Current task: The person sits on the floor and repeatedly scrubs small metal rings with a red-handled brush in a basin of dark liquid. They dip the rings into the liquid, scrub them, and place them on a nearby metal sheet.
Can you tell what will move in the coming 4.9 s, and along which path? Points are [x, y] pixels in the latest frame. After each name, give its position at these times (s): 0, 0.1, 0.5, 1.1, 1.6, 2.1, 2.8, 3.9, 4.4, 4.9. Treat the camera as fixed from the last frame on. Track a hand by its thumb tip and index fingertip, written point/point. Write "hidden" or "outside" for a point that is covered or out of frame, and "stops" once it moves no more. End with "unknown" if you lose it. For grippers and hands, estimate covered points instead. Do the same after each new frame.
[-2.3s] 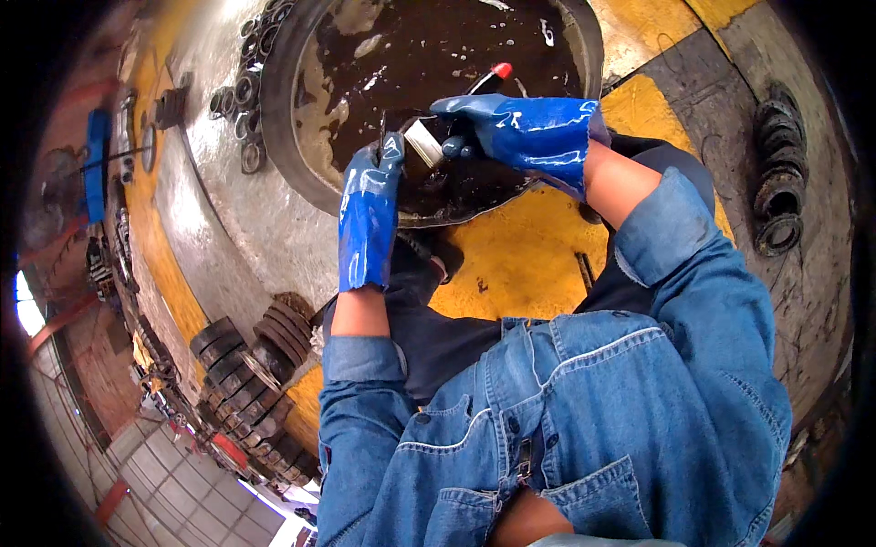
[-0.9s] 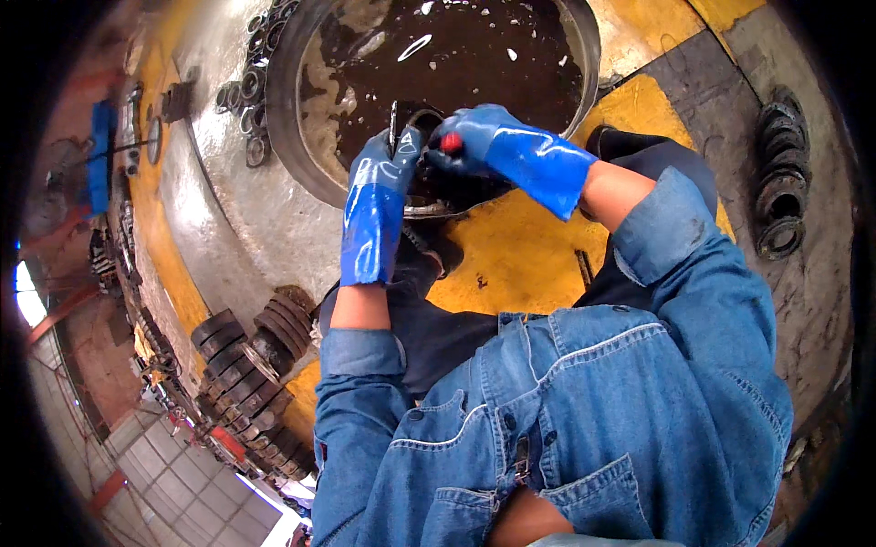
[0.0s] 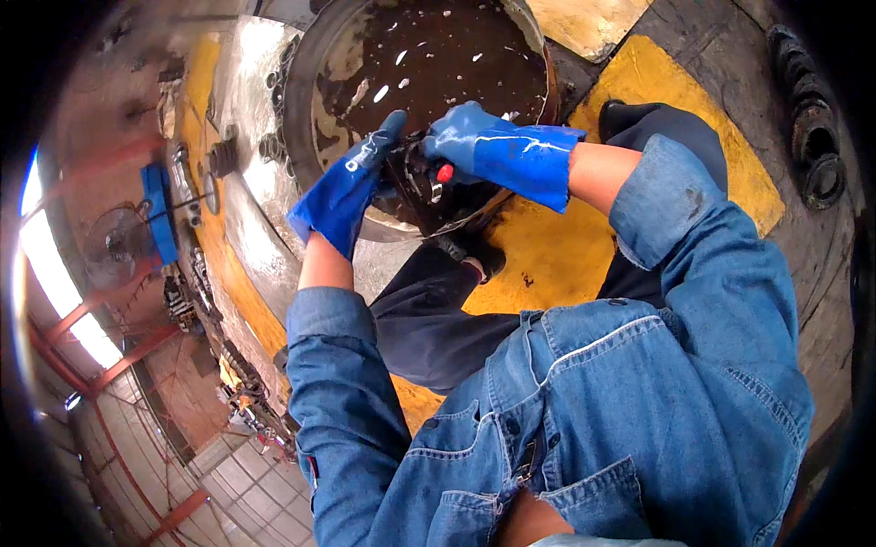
red-tipped cleaning brush: [438, 164] [436, 142] [443, 161] [437, 149] [441, 146] [435, 172] [426, 112] [435, 96] [495, 135] [512, 114]
metal ring with square flange: [418, 172] [419, 171] [425, 170] [418, 163] [429, 178] [428, 179] [426, 181] [398, 168] [386, 147] [422, 151]
left hand: [396, 132]/[402, 138] [406, 131]/[406, 143] [422, 133]/[417, 146] [429, 179]/[411, 161] [368, 155]/[387, 157] [359, 160]/[385, 156] [361, 165]/[384, 159] [355, 156]/[371, 148] [402, 161]/[371, 136] [435, 166]/[408, 140]
right hand: [447, 169]/[443, 156] [437, 169]/[436, 155] [451, 184]/[453, 175] [447, 178]/[456, 167] [428, 182]/[431, 175] [428, 175]/[413, 168] [404, 128]/[419, 143] [415, 105]/[417, 122] [489, 140]/[492, 131] [501, 129]/[512, 113]

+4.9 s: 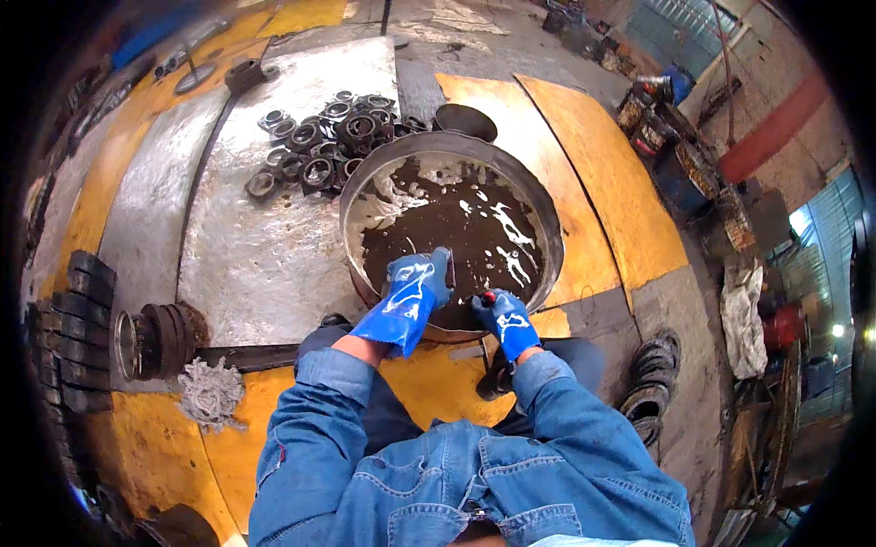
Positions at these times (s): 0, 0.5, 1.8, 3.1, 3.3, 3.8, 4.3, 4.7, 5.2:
metal ring with square flange: [446, 271] [451, 272] [451, 264] [428, 257] [419, 250] [410, 241] [408, 240] [409, 240] [428, 249]
left hand: [446, 286]/[443, 256] [452, 289]/[445, 256] [463, 284]/[447, 250] [442, 277]/[419, 237] [433, 270]/[411, 231] [423, 257]/[406, 228] [424, 256]/[407, 229] [423, 256]/[404, 229] [441, 266]/[415, 235]

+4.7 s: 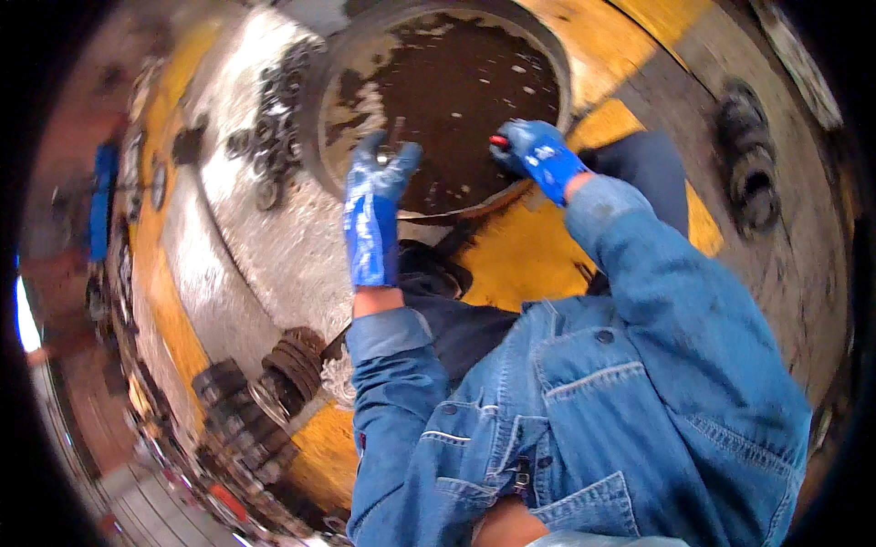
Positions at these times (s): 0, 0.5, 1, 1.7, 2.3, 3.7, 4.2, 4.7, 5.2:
red-tipped cleaning brush: [500, 142] [522, 143] [523, 141] [504, 155] [487, 149] [564, 40] [562, 35] [560, 35] [552, 39]
metal ring with square flange: [390, 144] [411, 139] [414, 138] [224, 64] hidden hidden hidden hidden hidden
left hand: [413, 148]/[380, 137] [433, 147]/[392, 134] [436, 146]/[395, 132] [250, 65]/[210, 68] [441, 137]/[413, 129] [493, 74]/[486, 75] [458, 77]/[455, 78] [483, 43]/[478, 47] [487, 41]/[470, 42]
right hand: [497, 148]/[504, 142] [510, 148]/[514, 140] [511, 147]/[516, 138] [499, 159]/[508, 152] [487, 153]/[492, 143] [544, 32]/[537, 31] [551, 21]/[540, 24] [554, 27]/[554, 30] [529, 33]/[530, 37]

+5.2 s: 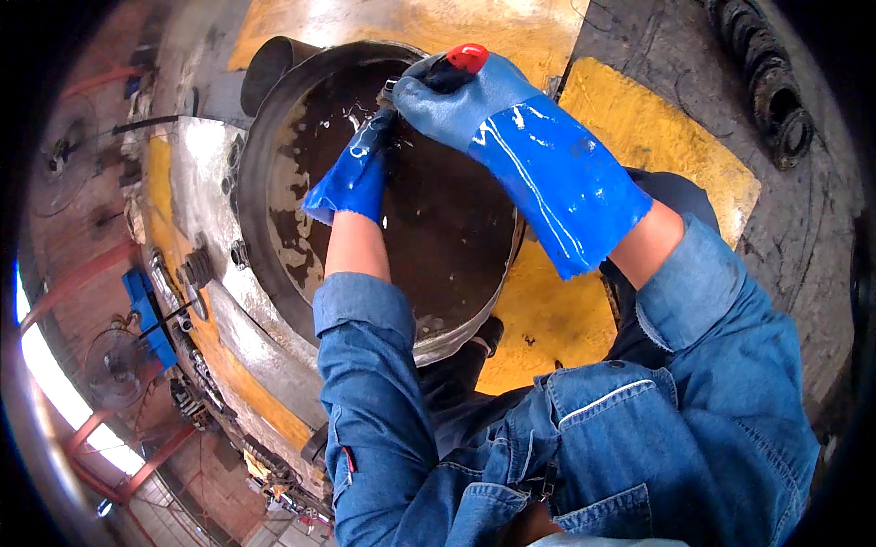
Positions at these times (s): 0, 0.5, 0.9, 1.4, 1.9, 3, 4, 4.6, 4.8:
red-tipped cleaning brush: [438, 77] [427, 96] [420, 215] [378, 230] [378, 267] [412, 263] [400, 253] [415, 255] [415, 233]
metal ring with square flange: [396, 134] [395, 112] [362, 239] [395, 283] [396, 290] [389, 278] [390, 281] [398, 265] [395, 266]
left hand: [371, 114]/[360, 113] [365, 104]/[392, 112] [322, 254]/[318, 231] [343, 294]/[362, 271] [334, 291]/[366, 275] [374, 299]/[344, 274] [338, 290]/[359, 272] [370, 261]/[370, 261] [371, 264]/[371, 260]
right hand: [400, 97]/[409, 93] [413, 113]/[429, 109] [435, 209]/[435, 192] [370, 257]/[381, 248] [361, 292]/[373, 288] [404, 290]/[420, 278] [394, 274]/[392, 263] [405, 276]/[413, 274] [399, 253]/[394, 253]

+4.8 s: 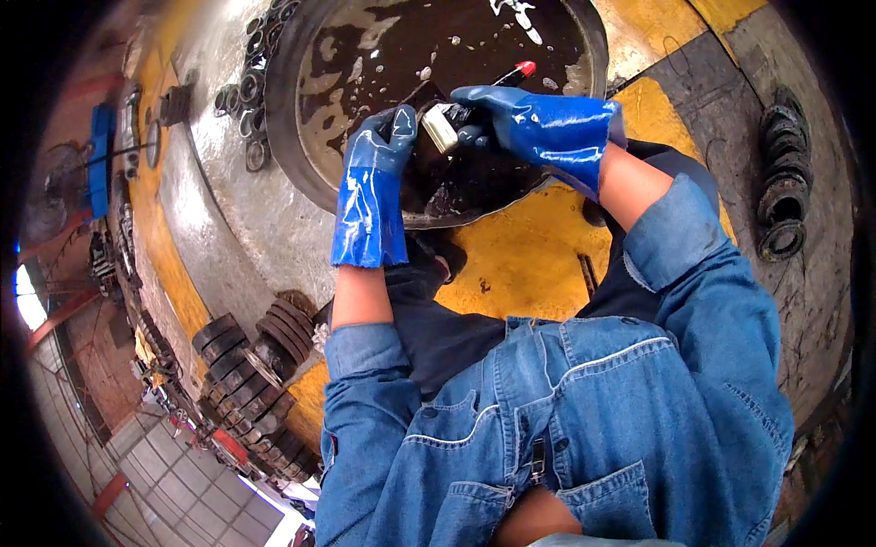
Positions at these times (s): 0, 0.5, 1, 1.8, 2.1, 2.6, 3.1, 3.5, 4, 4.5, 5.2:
red-tipped cleaning brush: [476, 101] [459, 151] [472, 104] [484, 110] [450, 155] [451, 150] [479, 84] [453, 184] [476, 133] [467, 121] [458, 134]
metal ring with square flange: [426, 130] [425, 138] [431, 129] [433, 128] [417, 161] [420, 170] [428, 172] [418, 164] [426, 155] [432, 158] [430, 163]
left hand: [410, 111]/[399, 117] [406, 110]/[396, 120] [419, 112]/[400, 113] [437, 112]/[428, 110] [411, 111]/[413, 126] [422, 97]/[436, 112] [383, 145]/[399, 163] [394, 152]/[396, 169] [422, 148]/[400, 156] [410, 119]/[407, 134] [399, 96]/[409, 112]
right hand: [454, 109]/[439, 113] [448, 132]/[430, 127] [456, 107]/[439, 111] [463, 127]/[456, 139] [447, 146]/[447, 133] [453, 174]/[451, 166] [461, 94]/[459, 105] [448, 205]/[437, 197] [456, 155]/[458, 163] [452, 146]/[457, 144] [456, 155]/[459, 148]

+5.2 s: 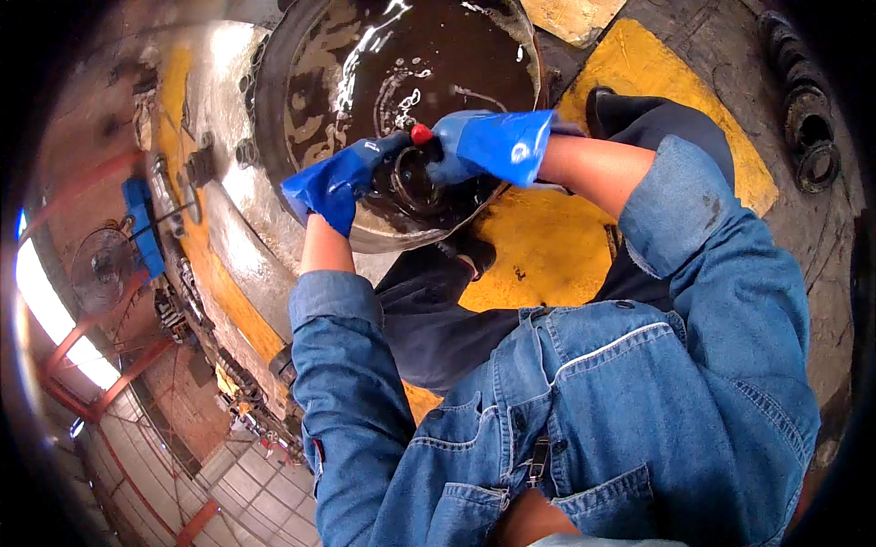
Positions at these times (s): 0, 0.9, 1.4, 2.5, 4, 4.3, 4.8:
red-tipped cleaning brush: [428, 148] [442, 190] [427, 144] [434, 98] [426, 126] [428, 127] [433, 107]
metal ring with square flange: [419, 178] [415, 184] [418, 181] [390, 167] [416, 178] [411, 174] [408, 138]
left hand: [369, 128]/[387, 136] [385, 180]/[394, 181] [378, 152]/[391, 159] [346, 160]/[362, 158] [403, 198]/[437, 184] [388, 198]/[355, 151] [367, 157]/[392, 150]
right hand: [429, 170]/[437, 159] [460, 208]/[465, 199] [431, 152]/[431, 141] [412, 128]/[432, 125] [418, 153]/[437, 148] [421, 146]/[441, 146] [419, 128]/[442, 124]

